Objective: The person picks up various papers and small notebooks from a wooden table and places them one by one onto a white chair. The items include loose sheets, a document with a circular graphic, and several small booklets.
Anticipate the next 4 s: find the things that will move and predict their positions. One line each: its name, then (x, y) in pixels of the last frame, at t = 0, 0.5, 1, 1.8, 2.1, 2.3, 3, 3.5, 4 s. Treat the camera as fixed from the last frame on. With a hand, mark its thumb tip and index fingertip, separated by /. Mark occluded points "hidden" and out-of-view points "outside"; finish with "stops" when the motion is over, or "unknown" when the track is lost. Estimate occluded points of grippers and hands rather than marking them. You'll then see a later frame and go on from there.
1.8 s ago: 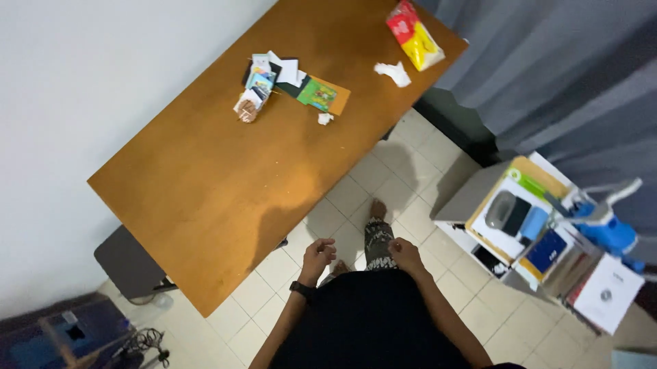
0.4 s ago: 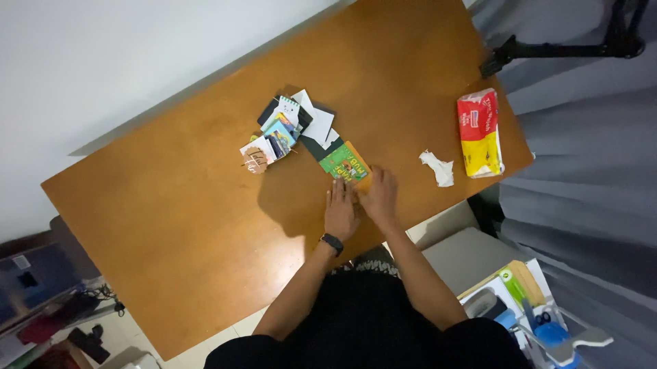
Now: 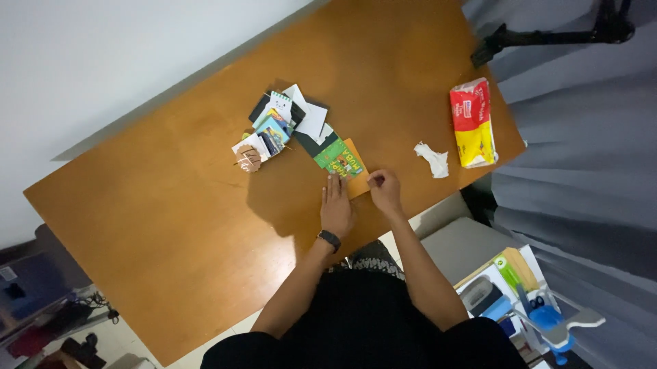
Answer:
orange booklet: (355, 174) (375, 168) (398, 229) (446, 355) outside outside (504, 351) stops
left hand: (349, 206)/(343, 177) (350, 202)/(344, 177) (389, 235)/(389, 228) outside/(448, 350) outside outside/(444, 358) outside/(379, 368) outside/(384, 366) (369, 357)/(369, 352)
right hand: (368, 178)/(370, 176) (391, 188)/(393, 186) (423, 263)/(421, 255) outside outside outside (503, 367)/(502, 364) (477, 358)/(485, 358) outside/(421, 354)

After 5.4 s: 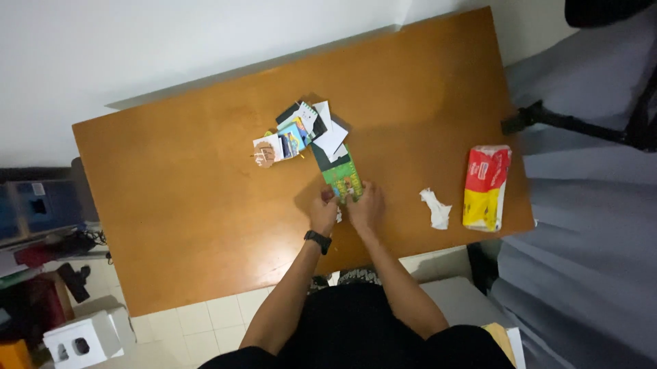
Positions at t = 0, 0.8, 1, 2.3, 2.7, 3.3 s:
green Eid greeting envelope: (344, 182) (343, 184) (350, 180) outside outside outside
left hand: (336, 199)/(330, 191) (334, 197)/(331, 190) (337, 196)/(333, 188) outside outside outside
right hand: (348, 197)/(363, 186) (354, 192)/(362, 186) (364, 193)/(364, 189) outside outside outside

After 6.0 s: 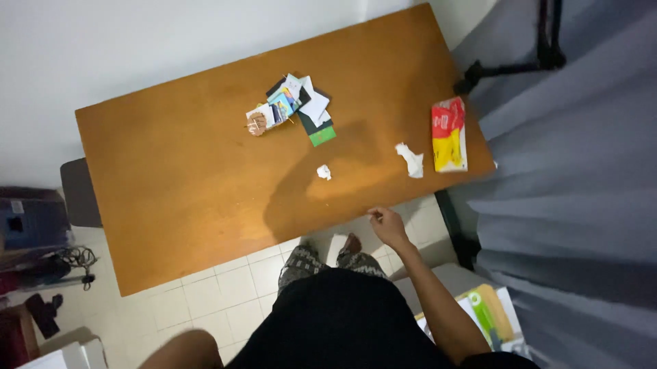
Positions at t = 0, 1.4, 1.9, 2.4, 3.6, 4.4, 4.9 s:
green Eid greeting envelope: (322, 135) (321, 139) (347, 146) (384, 206) outside outside outside
right hand: (371, 217)/(369, 212) (332, 137)/(334, 136) (363, 158)/(364, 157) (398, 231)/(397, 229) outside outside outside

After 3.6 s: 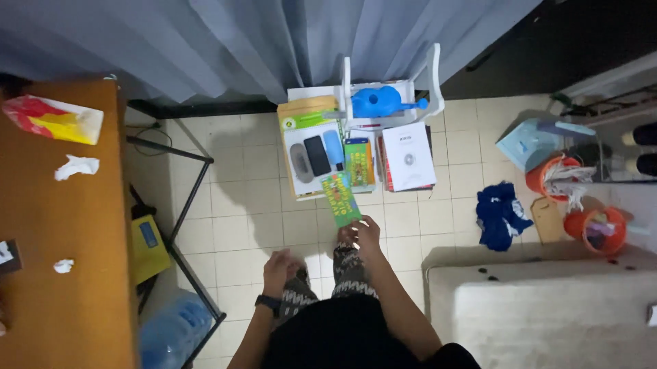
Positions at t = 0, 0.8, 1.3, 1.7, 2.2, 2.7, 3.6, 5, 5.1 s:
green Eid greeting envelope: (342, 199) (360, 167) (361, 160) stops
dark green booklet: (9, 259) (9, 259) (9, 259) (9, 259) (9, 259) (9, 259) (1, 257) (28, 234) (37, 237)
left hand: (291, 256)/(289, 251) (311, 295)/(312, 290) (278, 331)/(277, 327) outside (182, 344)/(186, 334) (70, 293)/(75, 289) (11, 263)/(13, 269) (49, 249)/(51, 249) (47, 249)/(56, 247)
right hand: (351, 221)/(352, 217) (367, 185)/(365, 186) (337, 276)/(346, 270) (290, 283)/(290, 279) (220, 270)/(223, 264) (90, 242)/(99, 237) (2, 251)/outside (36, 224)/(44, 215) (46, 224)/(51, 217)

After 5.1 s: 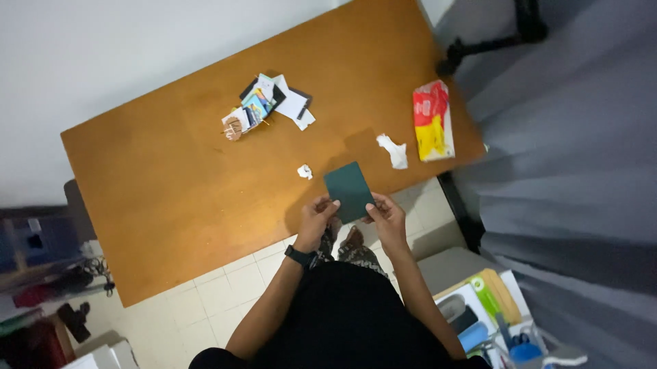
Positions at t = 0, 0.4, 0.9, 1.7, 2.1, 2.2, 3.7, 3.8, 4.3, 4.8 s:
dark green booklet: (349, 192) (371, 248) (355, 353) outside outside outside outside stops
left hand: (340, 201)/(336, 195) (359, 256)/(359, 251) (350, 347)/(345, 338) outside outside outside (245, 354)/(247, 353) (245, 352)/(248, 351) (290, 293)/(292, 288) (300, 203)/(300, 198)
right hand: (367, 205)/(369, 195) (374, 277)/(375, 270) outside outside outside outside outside (348, 365)/(349, 363) (380, 295)/(383, 289) (368, 213)/(369, 210)

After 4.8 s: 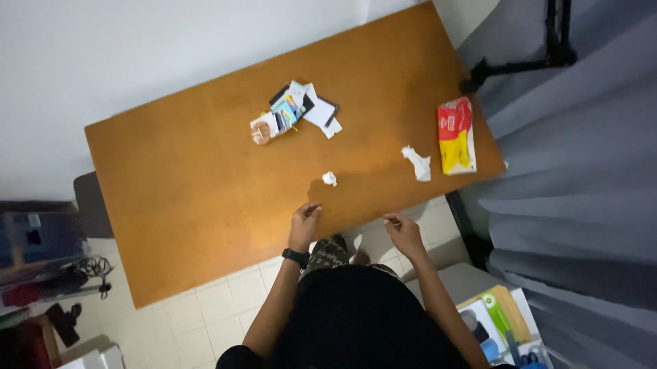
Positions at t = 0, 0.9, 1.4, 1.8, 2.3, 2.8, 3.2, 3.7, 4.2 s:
white paper receipt: (332, 128) (333, 127) (336, 118) (345, 121) (377, 167) (405, 276) outside outside outside
left hand: (320, 208)/(320, 204) (330, 132)/(321, 130) (330, 126)/(321, 128) (342, 138)/(331, 138) (372, 172)/(368, 169) (396, 258)/(390, 263) (425, 338)/(418, 335) outside outside/(325, 363)
right hand: (386, 221)/(386, 219) (339, 131)/(342, 122) (334, 121)/(336, 116) (351, 128)/(350, 125) (378, 167)/(379, 166) (394, 277)/(388, 279) outside outside outside

